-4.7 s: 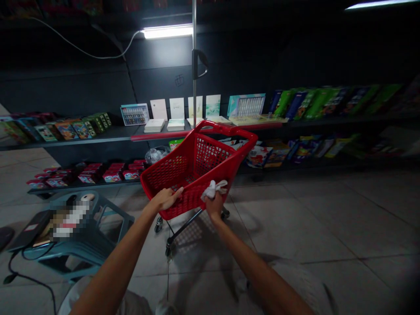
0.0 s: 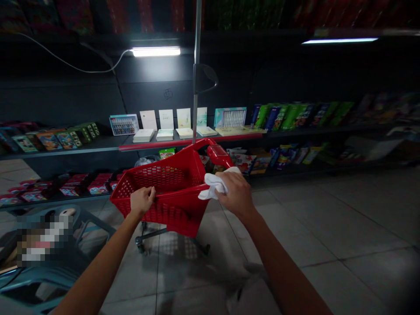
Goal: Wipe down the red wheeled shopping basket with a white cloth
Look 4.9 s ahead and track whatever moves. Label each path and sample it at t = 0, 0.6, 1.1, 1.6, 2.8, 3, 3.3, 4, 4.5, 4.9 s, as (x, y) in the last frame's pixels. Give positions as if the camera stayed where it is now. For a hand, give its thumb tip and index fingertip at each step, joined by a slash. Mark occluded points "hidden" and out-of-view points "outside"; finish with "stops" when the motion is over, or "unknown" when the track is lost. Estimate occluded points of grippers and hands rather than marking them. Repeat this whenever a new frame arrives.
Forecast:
red wheeled shopping basket: (172, 191) (167, 186) (170, 187) (174, 186) (178, 183) (178, 186) (172, 188) (155, 193) (150, 193) (148, 194)
white cloth: (215, 184) (188, 202) (196, 175) (216, 156) (220, 164) (216, 166) (206, 170) (225, 147) (189, 146) (185, 183)
left hand: (155, 189)/(152, 197) (176, 188)/(177, 198) (169, 193)/(168, 204) (164, 193)/(165, 203) (157, 187)/(154, 194) (150, 185)/(153, 193) (141, 182)/(146, 179) (170, 190)/(163, 190) (153, 195)/(151, 193) (139, 195)/(143, 191)
right hand: (218, 187)/(214, 177) (195, 191)/(185, 192) (196, 167)/(193, 166) (213, 150)/(213, 153) (230, 168)/(226, 163) (227, 168)/(223, 163) (215, 171)/(211, 169) (242, 143)/(240, 140) (202, 136)/(201, 133) (193, 174)/(188, 166)

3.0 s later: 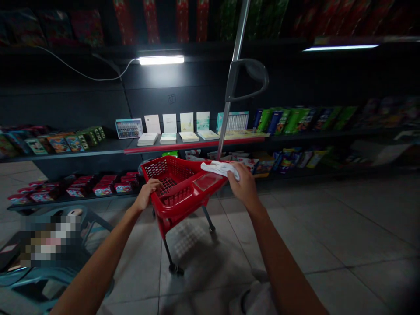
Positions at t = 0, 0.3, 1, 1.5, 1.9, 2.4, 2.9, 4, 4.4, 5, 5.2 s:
red wheeled shopping basket: (182, 188) (177, 189) (161, 194) (157, 194) (155, 195) (164, 191) stops
white cloth: (220, 169) (210, 173) (228, 151) (194, 150) (189, 185) (176, 206) (173, 202) (206, 188) (205, 188) (180, 196) (176, 200)
left hand: (156, 187)/(159, 194) (147, 183)/(152, 181) (176, 192)/(169, 191) (160, 196)/(158, 194) (147, 196)/(150, 192) (122, 189)/(132, 181) (145, 200)/(144, 197) (136, 202)/(141, 195) (157, 193)/(151, 197) (158, 192)/(152, 195) (159, 192)/(153, 195)
right hand: (230, 171)/(226, 166) (218, 174)/(215, 172) (244, 148)/(242, 145) (206, 141)/(205, 138) (197, 177)/(192, 169) (179, 202)/(173, 192) (178, 201)/(171, 191) (210, 186)/(205, 179) (208, 187)/(207, 179) (186, 200)/(184, 190) (183, 204)/(180, 193)

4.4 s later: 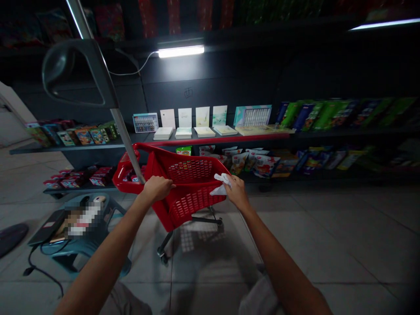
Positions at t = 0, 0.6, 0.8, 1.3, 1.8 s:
red wheeled shopping basket: (178, 185) (182, 184) (181, 185) (185, 182) (188, 181)
white cloth: (221, 184) (197, 190) (192, 194) (170, 209) (172, 220)
left hand: (175, 186)/(168, 189) (176, 185)/(169, 187) (177, 185)/(170, 187) (181, 186)/(174, 188) (185, 184)/(179, 186)
right hand: (225, 183)/(224, 175) (203, 195)/(200, 184) (200, 198)/(196, 187) (179, 207)/(174, 197) (176, 220)/(171, 217)

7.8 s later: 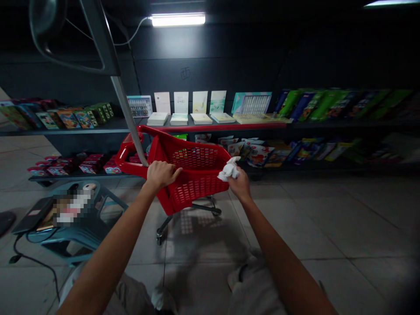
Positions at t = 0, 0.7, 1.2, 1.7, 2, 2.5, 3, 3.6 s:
red wheeled shopping basket: (182, 172) (176, 171) (176, 171) (174, 171) (174, 171) (175, 171) (172, 170) (173, 168)
white cloth: (229, 170) (227, 176) (223, 193) (234, 181) (224, 176) (225, 183) (217, 180) (223, 176)
left hand: (183, 169)/(170, 173) (167, 164)/(158, 169) (166, 162)/(158, 168) (164, 163)/(157, 166) (162, 163)/(154, 168) (178, 175)/(176, 169) (181, 180)/(181, 183) (197, 188)/(198, 184)
right hand: (226, 174)/(227, 169) (232, 183)/(227, 173) (224, 189)/(224, 190) (233, 180)/(234, 177) (228, 181)/(223, 173) (213, 188)/(213, 189) (224, 181)/(224, 175) (219, 184)/(221, 175)

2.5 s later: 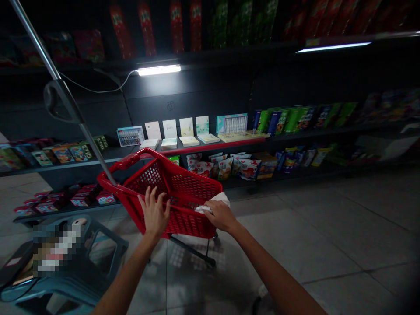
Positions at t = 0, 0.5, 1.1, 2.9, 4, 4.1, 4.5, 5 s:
red wheeled shopping basket: (165, 196) (163, 196) (163, 193) (162, 193) (168, 202) (170, 202) (178, 204) (183, 211)
white cloth: (215, 203) (208, 201) (212, 196) (193, 246) (203, 195) (203, 194) (207, 188) (202, 196)
left hand: (168, 201)/(166, 194) (172, 205)/(173, 208) (187, 211)/(189, 207) (202, 222)/(194, 221) (191, 255)/(173, 254) (191, 255)/(174, 255) (191, 250)/(173, 255) (165, 204)/(160, 193)
right hand: (204, 209)/(205, 210) (214, 201)/(213, 195) (210, 204)/(211, 195) (197, 230)/(199, 228) (204, 204)/(199, 197) (206, 203)/(200, 196) (205, 199)/(203, 190) (210, 203)/(201, 199)

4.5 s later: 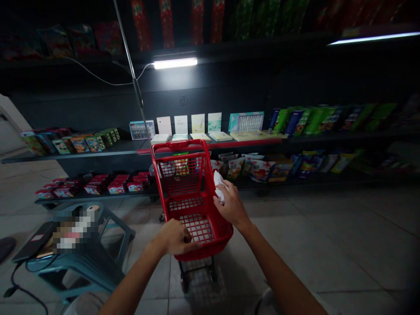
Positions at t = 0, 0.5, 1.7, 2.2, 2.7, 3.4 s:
red wheeled shopping basket: (189, 199) (194, 206) (194, 212) stops
white cloth: (219, 186) (214, 194) (209, 152) (174, 158) (176, 168) (176, 179)
left hand: (201, 245)/(183, 248) (176, 198)/(171, 187) (167, 185)/(166, 176) stops
right hand: (217, 197)/(215, 187) (221, 201)/(213, 196) (212, 160)/(212, 149) (176, 171)/(168, 165) (178, 175)/(173, 174) (183, 182)/(179, 182)

